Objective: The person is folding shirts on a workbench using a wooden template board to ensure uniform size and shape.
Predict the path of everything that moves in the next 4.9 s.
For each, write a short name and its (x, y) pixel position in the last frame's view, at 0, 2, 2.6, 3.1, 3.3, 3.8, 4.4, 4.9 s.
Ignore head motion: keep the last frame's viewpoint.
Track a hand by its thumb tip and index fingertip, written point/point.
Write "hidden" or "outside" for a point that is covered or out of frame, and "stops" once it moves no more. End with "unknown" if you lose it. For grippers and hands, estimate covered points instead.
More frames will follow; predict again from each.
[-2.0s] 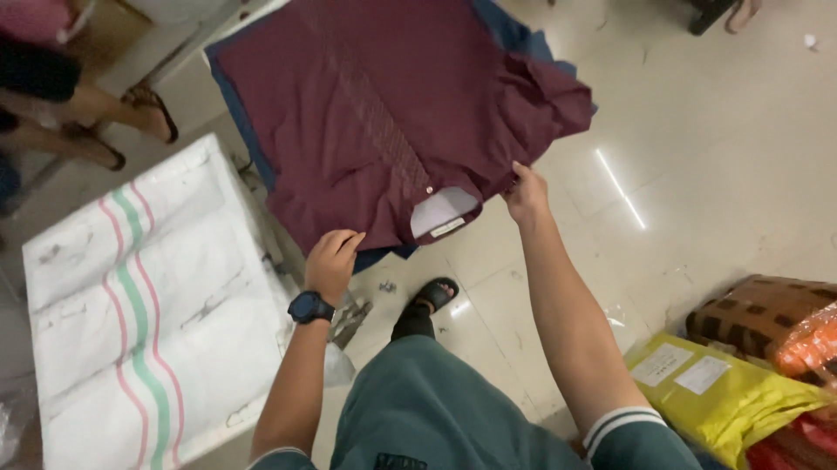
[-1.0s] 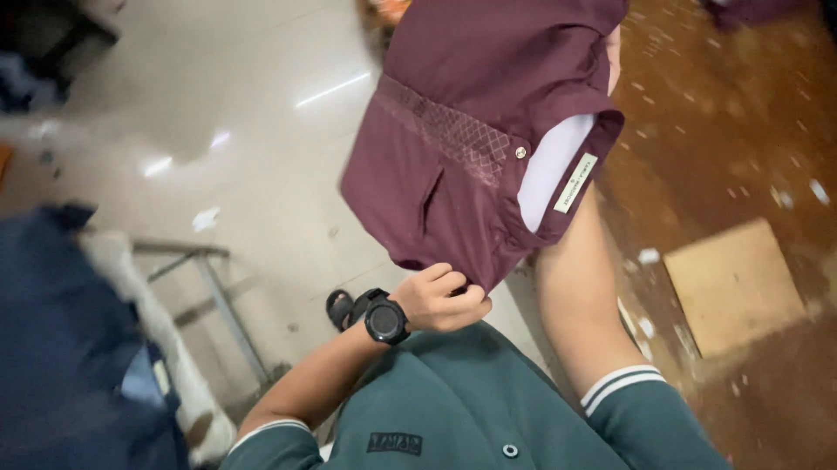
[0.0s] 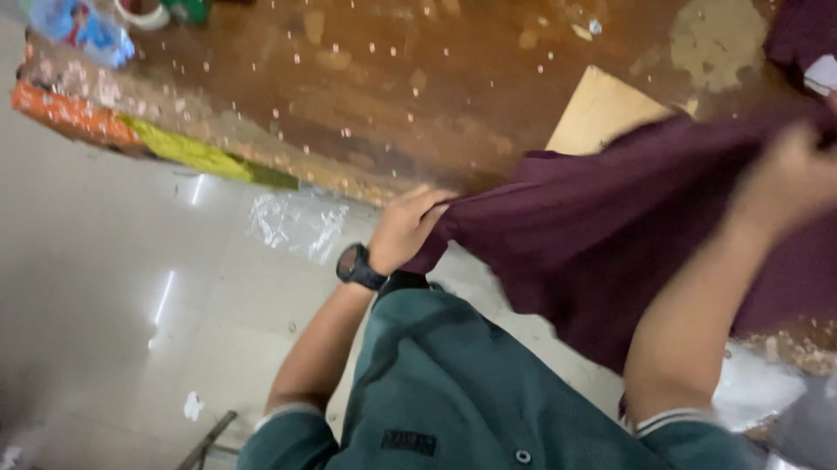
maroon shirt: (628, 228) (496, 104) (496, 104) (496, 104) (496, 104) (492, 142) (500, 121) (504, 92)
wooden template board: (604, 115) (678, 188) (473, 113) (374, 80) (380, 86) (308, 67) stops
left hand: (446, 204)/(458, 199) (525, 147)/(535, 125) (303, 89)/(297, 73) (290, 63)/(281, 46) (289, 65)/(278, 42) (319, 188)/(304, 180) (329, 85)/(316, 63) (398, 73)/(402, 49)
right hand: (801, 133)/(833, 95) (726, 210)/(711, 210) (539, 74)/(542, 68) (402, 46)/(406, 24) (496, 194)/(509, 182) (561, 273)/(547, 265) (637, 235)/(632, 244) (540, 161)/(560, 148)

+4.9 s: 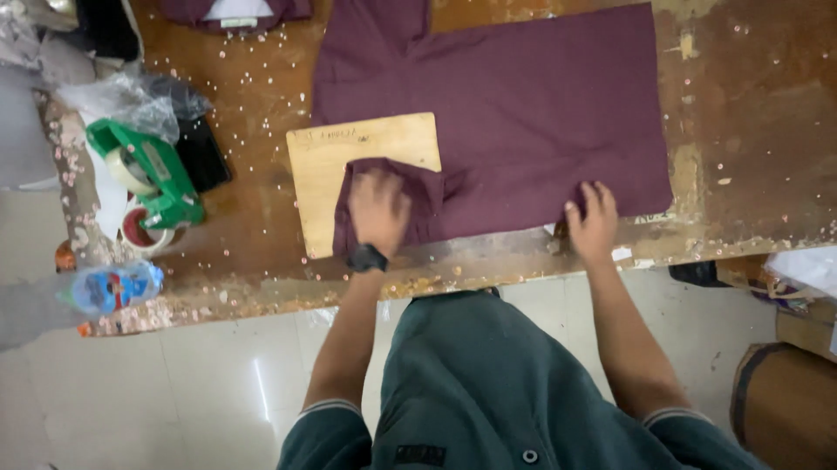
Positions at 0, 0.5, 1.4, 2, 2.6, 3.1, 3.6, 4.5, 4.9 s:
maroon shirt: (497, 137) (494, 126) (497, 158) (491, 170) (491, 170) (473, 169) (457, 181) (384, 182) (354, 198)
left hand: (405, 197)/(398, 178) (445, 197)/(440, 175) (343, 176)/(343, 187) (448, 164)/(443, 147) (591, 209)/(588, 180) (668, 211)/(668, 181) (535, 227)/(536, 226) (384, 239)/(386, 229) (344, 259)/(345, 262)
right hand: (571, 202)/(585, 183) (614, 143)/(629, 127) (636, 139)/(635, 122) (615, 204)/(626, 182) (684, 117)/(705, 99) (647, 92)/(652, 83) (571, 143)/(555, 133) (334, 200)/(332, 194) (315, 149)/(308, 135)

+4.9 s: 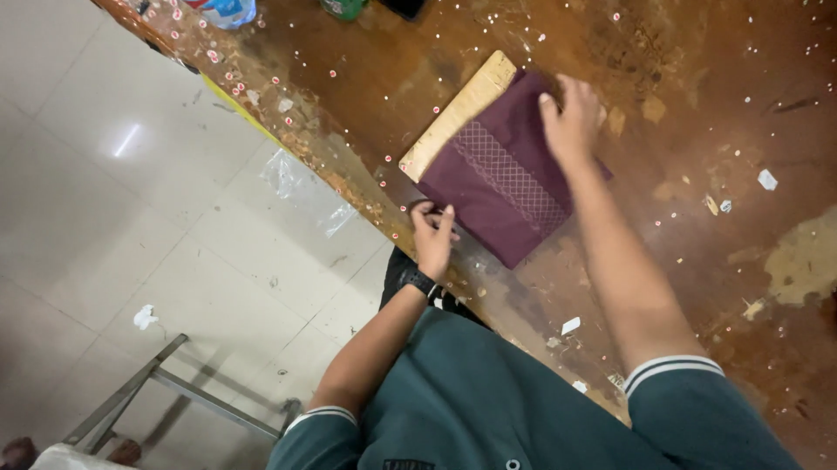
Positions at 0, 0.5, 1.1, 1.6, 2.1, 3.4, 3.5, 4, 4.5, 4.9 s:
maroon shirt: (504, 170) (580, 193) (555, 224) (564, 204) (562, 201) (599, 43) outside outside stops
wooden template board: (456, 115) (576, 241) (539, 298) (543, 304) (629, 322) (693, 244) stops
left hand: (451, 209)/(439, 207) (460, 250)/(465, 236) (487, 257)/(500, 242) (543, 188)/(556, 160) (519, 214)/(523, 192) outside outside outside (513, 174)/(523, 151) (384, 316)/(377, 292)
right hand: (541, 104)/(548, 86) (671, 204)/(684, 193) (558, 327)/(552, 314) (549, 334)/(542, 337) (623, 409)/(624, 398) (621, 78)/(633, 69) outside outside (512, 204)/(519, 185) (430, 290)/(428, 272)

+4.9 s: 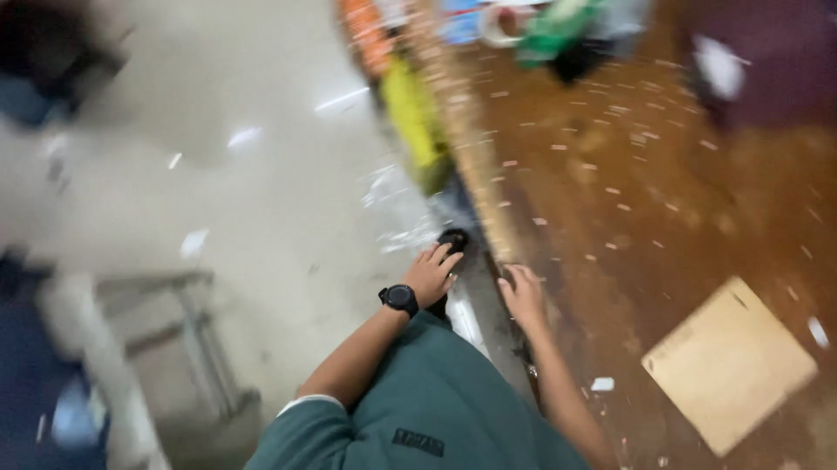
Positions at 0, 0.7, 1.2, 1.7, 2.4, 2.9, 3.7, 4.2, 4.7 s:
navy blue shirt: (39, 379) (39, 379) (65, 420) (161, 302) (470, 340) outside (652, 315) (664, 329) (668, 335)
left hand: (452, 284)/(459, 259) outside outside (29, 430)/(32, 426) (431, 384)/(434, 398) (557, 345)/(553, 343) (648, 224)/(665, 209) (656, 228)/(662, 201) (728, 389)/(747, 377)
right hand: (499, 282)/(503, 268) (164, 381)/(163, 373) outside/(4, 358) (320, 289)/(336, 263) outside outside (713, 408)/(740, 422) (704, 442)/(734, 445) outside

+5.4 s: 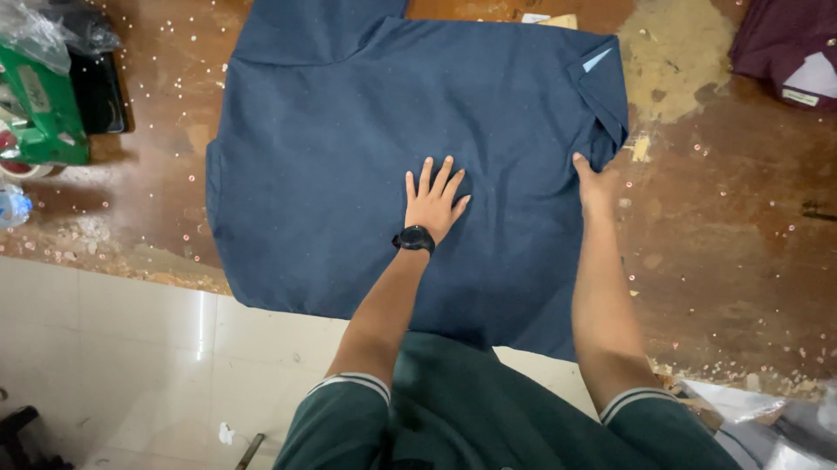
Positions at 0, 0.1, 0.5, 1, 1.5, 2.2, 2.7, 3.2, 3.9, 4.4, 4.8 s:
navy blue shirt: (412, 176) (412, 176) (412, 176) (412, 176) (412, 176) (412, 176) (432, 241) (440, 169) (439, 148) (439, 148) (445, 139)
wooden template board: (560, 21) (561, 15) (705, 108) (516, 88) (275, 192) (264, 159) stops
left hand: (469, 198)/(463, 170) (469, 198)/(464, 171) (471, 200)/(464, 173) (326, 232)/(322, 210) (152, 249)/(149, 231) (202, 307)/(191, 303) (254, 371)/(252, 365) (215, 181)/(199, 169) (342, 196)/(340, 172) (310, 90)/(306, 80) outside
right hand: (581, 151)/(605, 157) (579, 150)/(612, 151) (761, 168)/(773, 155) (536, 119)/(533, 96) (330, 138)/(338, 129) (541, 369)/(541, 367) (547, 381)/(543, 372) (605, 254)/(639, 265) (510, 242)/(528, 228) (536, 113)/(550, 86) (608, 46)/(610, 6)

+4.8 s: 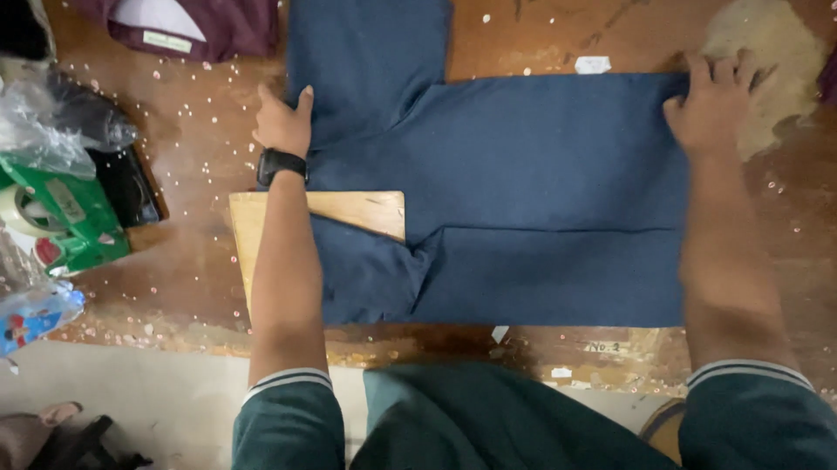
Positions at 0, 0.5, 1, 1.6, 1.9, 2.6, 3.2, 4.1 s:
navy blue shirt: (490, 189) (490, 260) (486, 261) (484, 278) (484, 278) (462, 264) (422, 283) (418, 286)
left hand: (305, 89)/(275, 83) (293, 330)/(282, 348) (381, 279)/(367, 249) (427, 302)/(423, 278) (442, 307)/(427, 290) (676, 351)/(684, 325) (486, 334)/(489, 333) (540, 362)/(524, 342)
right hand: (687, 105)/(692, 61) (696, 307)/(694, 293) (678, 317)/(675, 303) (583, 298)/(597, 277) (714, 313)/(738, 294) (712, 229)/(724, 219) (550, 313)/(537, 300) (563, 310)/(552, 309)

